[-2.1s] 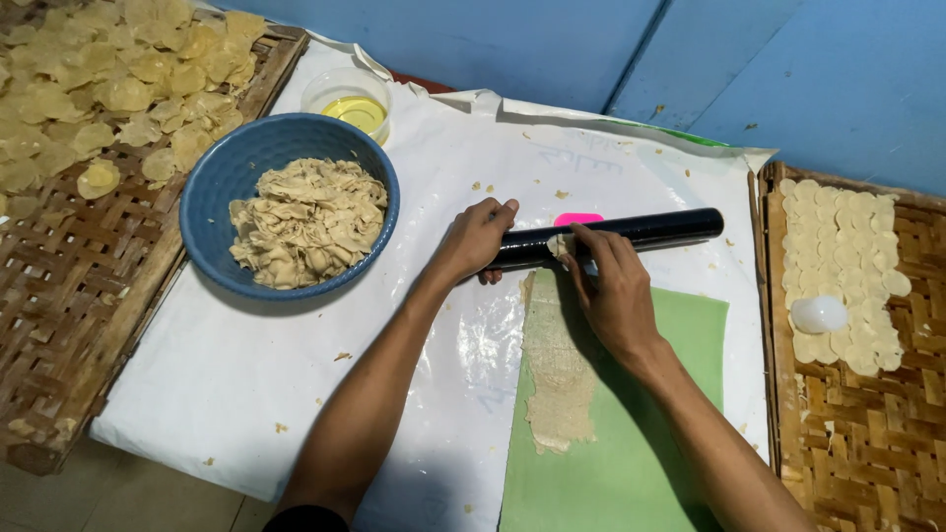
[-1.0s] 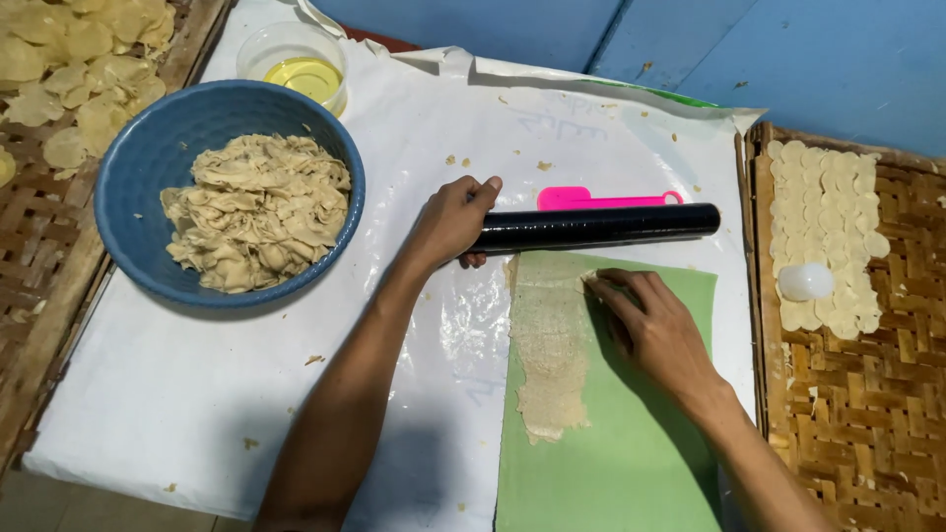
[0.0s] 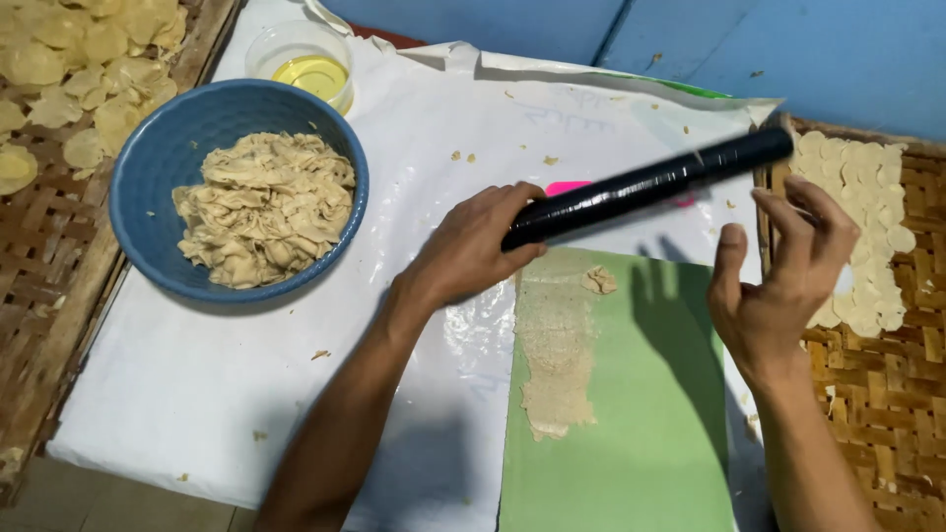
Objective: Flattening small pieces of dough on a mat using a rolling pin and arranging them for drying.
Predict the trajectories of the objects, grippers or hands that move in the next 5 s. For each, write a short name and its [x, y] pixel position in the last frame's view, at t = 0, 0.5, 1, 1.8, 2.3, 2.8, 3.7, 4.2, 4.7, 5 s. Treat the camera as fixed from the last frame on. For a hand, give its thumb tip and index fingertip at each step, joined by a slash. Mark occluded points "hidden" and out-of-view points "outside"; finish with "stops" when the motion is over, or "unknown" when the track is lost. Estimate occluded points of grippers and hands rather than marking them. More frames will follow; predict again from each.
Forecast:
black rolling pin: [633, 191] [626, 281] [628, 327] [627, 311] [619, 267] [617, 290] [627, 238] [620, 301] [616, 351] [614, 373]
left hand: [537, 253]/[540, 210] [568, 298]/[562, 250] [565, 389]/[565, 312] [593, 363]/[562, 277] [601, 241]/[554, 184] [603, 301]/[561, 225] [566, 242]/[553, 216] [568, 312]/[570, 260] [539, 405]/[564, 358] [555, 421]/[561, 380]
right hand: [739, 219]/[759, 191] [650, 251]/[657, 226] [634, 369]/[652, 308] [637, 324]/[661, 264] [642, 221]/[645, 183] [633, 270]/[640, 226] [690, 189]/[667, 190] [640, 292]/[645, 246] [654, 399]/[656, 355] [650, 408]/[658, 377]

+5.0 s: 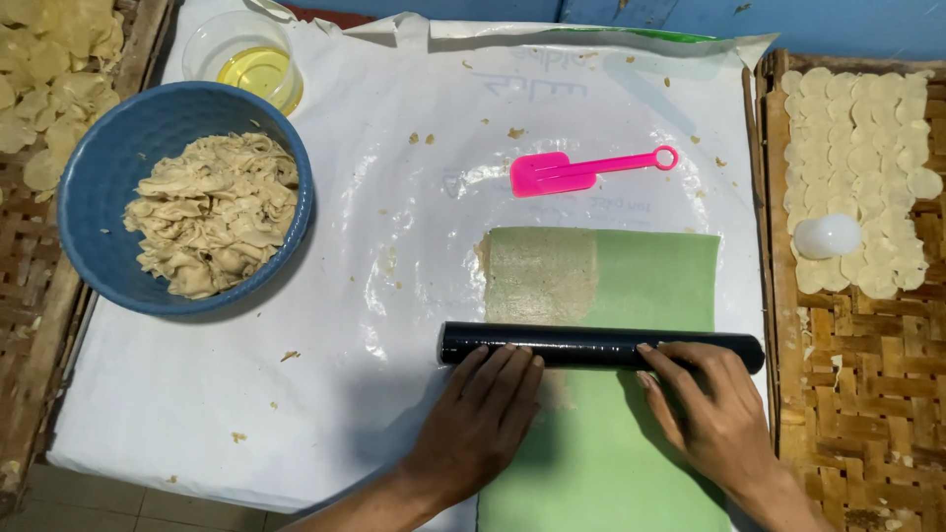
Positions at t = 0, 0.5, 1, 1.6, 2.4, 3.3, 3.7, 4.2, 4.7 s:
black rolling pin: [600, 347] [598, 356] [596, 265] [596, 323] [601, 302] [562, 335] [566, 327] [568, 321] [593, 347]
small dough lump: hidden hidden hidden hidden hidden hidden [234, 144] [401, 158] [606, 270]
left hand: [535, 403]/[537, 361] [525, 387]/[525, 341] [575, 243]/[531, 176] [574, 371]/[537, 282] [561, 316]/[539, 255] [529, 329]/[528, 277] [530, 332]/[535, 279] [552, 338]/[530, 305] [563, 363]/[553, 328]
right hand: [646, 380]/[651, 348] [627, 365]/[637, 347] [610, 212]/[609, 170] [606, 463]/[592, 332] [217, 340]/[239, 353] [198, 159]/[206, 153] [222, 148]/[219, 130] [402, 161]/[394, 146] [620, 264]/[626, 256]

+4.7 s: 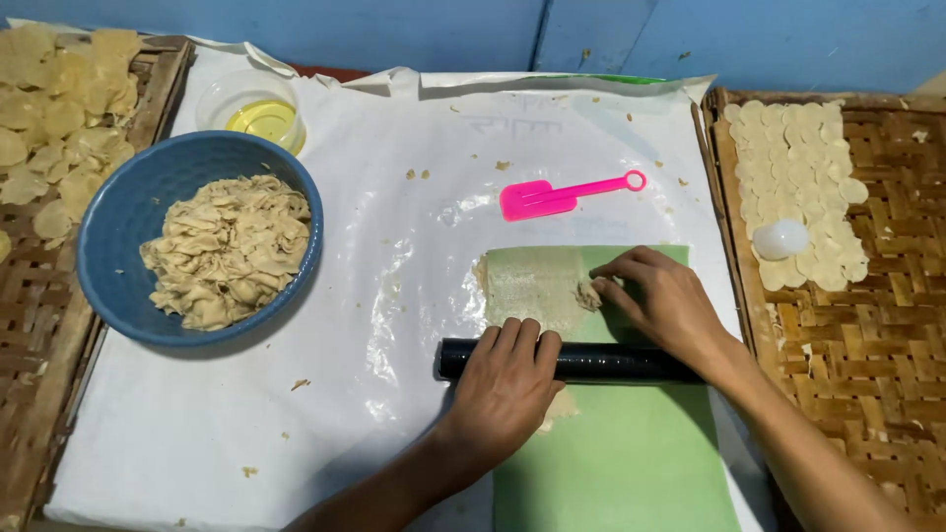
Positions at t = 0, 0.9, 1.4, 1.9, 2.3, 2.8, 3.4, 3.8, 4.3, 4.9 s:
black rolling pin: [584, 362] [572, 299] [574, 297] [576, 363] [566, 316] [567, 297] [582, 329] [571, 286] [569, 284] [567, 252]
left hand: [558, 380]/[546, 348] [557, 318]/[560, 272] [574, 333]/[567, 261] [556, 394]/[553, 344] [557, 331]/[552, 290] [573, 340]/[550, 260] [571, 383]/[558, 320] [582, 280]/[545, 224] [578, 266]/[540, 213] [567, 218]/[540, 204]
right hand: [601, 286]/[605, 279] [640, 257]/[640, 251] [627, 273]/[639, 223] [642, 399]/[650, 351] [631, 285]/[631, 267] [618, 264]/[624, 222] [635, 336]/[641, 282] [615, 245]/[612, 209] [617, 224]/[619, 190] [629, 151]/[635, 142]

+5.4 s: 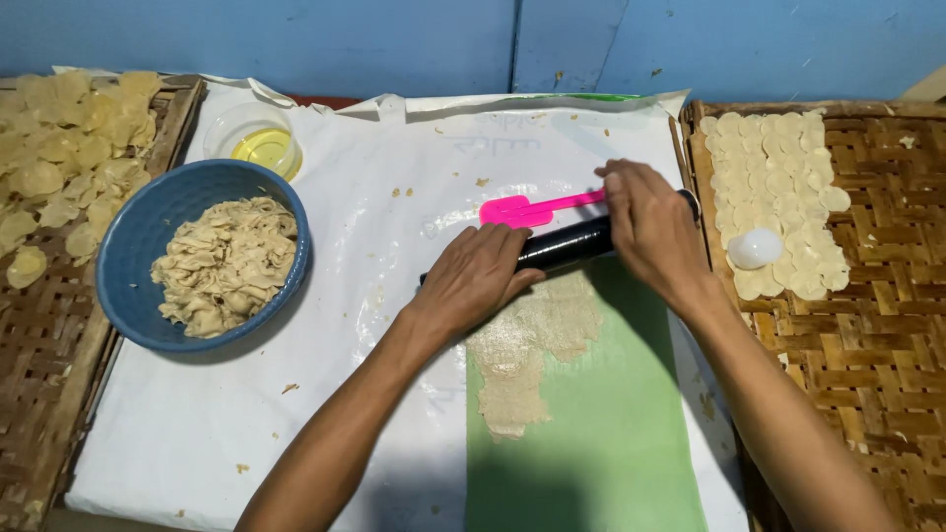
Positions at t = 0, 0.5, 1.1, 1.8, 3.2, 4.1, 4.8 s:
black rolling pin: [559, 247] [563, 289] [571, 330] [558, 254] [552, 212] stops
small dough scrap: hidden hidden hidden hidden [561, 219] [610, 285] [603, 288]
left hand: [540, 276]/[524, 234] [579, 350]/[539, 269] [519, 343]/[528, 307] [546, 231]/[515, 192] [513, 183]/[496, 198] stops
right hand: [610, 179]/[598, 179] [590, 270]/[593, 220] [614, 338]/[610, 304] [580, 224]/[586, 186] [591, 223]/[586, 218] [631, 280]/[622, 269] [617, 289]/[624, 285]

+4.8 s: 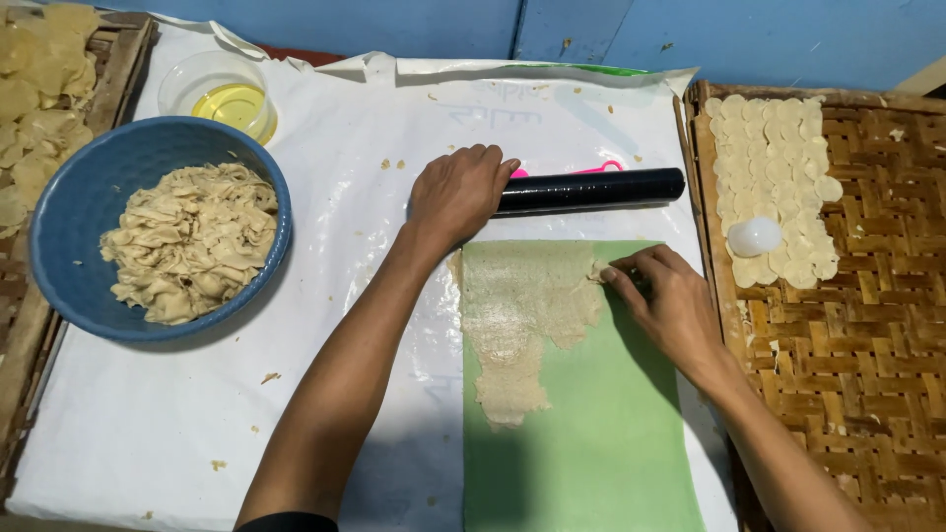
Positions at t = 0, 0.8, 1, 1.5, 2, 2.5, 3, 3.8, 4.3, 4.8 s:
black rolling pin: [550, 192] [553, 214] [556, 211] [551, 265] [567, 328] [556, 303] [537, 255] [527, 202] [531, 201] [536, 215]
tiny dough scrap: hidden hidden hidden hidden hidden hidden hidden [585, 212] [600, 240] [599, 252]
left hand: [510, 163]/[489, 179] [529, 233]/[502, 199] [527, 244]/[492, 211] [536, 297]/[533, 231] [565, 400]/[558, 343] [547, 315]/[542, 282] [540, 217]/[504, 176] [503, 165]/[485, 175] [501, 158]/[485, 171] [526, 224]/[500, 196]
right hand: [612, 275]/[617, 271] [612, 277]/[610, 270] [658, 234]/[650, 227] [594, 226]/[600, 188] [626, 374]/[632, 317] [617, 306]/[611, 279] [583, 209]/[583, 180] [601, 210]/[599, 195] [615, 238]/[615, 232] [614, 264]/[608, 256]

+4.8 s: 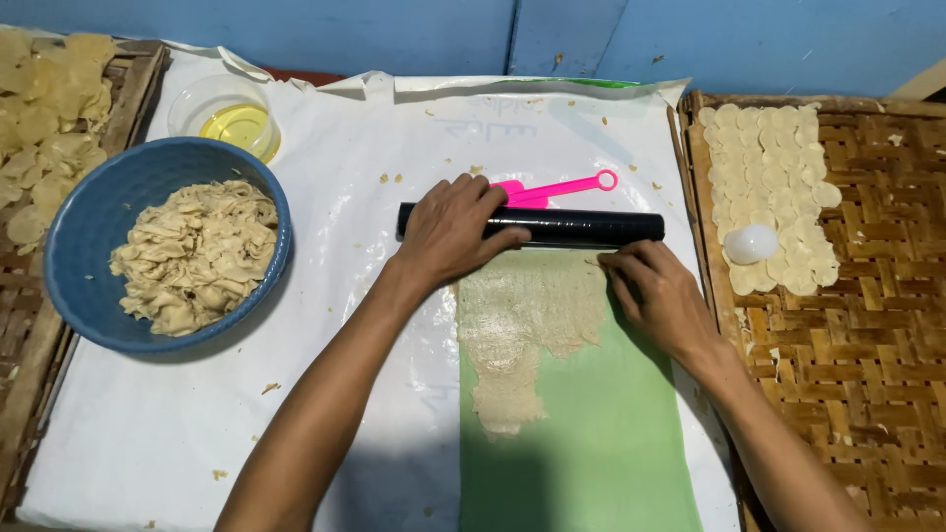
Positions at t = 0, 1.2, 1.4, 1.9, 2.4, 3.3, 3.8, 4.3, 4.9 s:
black rolling pin: [532, 226] [568, 312] [567, 327] [541, 268] [572, 315] [553, 312] [586, 335] [545, 323] [571, 391]
left hand: [523, 235]/[496, 208] [556, 368]/[551, 318] [552, 344]/[548, 307] [537, 277]/[505, 228] [579, 413]/[565, 342] [553, 403]/[516, 336] [518, 372]/[524, 334] [530, 352]/[489, 274] [539, 407]/[529, 367]
right hand: [613, 273]/[606, 265] [630, 335]/[629, 279] [637, 317]/[624, 280] [562, 226]/[551, 197] [629, 337]/[620, 280] [518, 298]/[507, 242] [658, 331]/[618, 277] [582, 295]/[588, 236] [641, 392]/[630, 354]

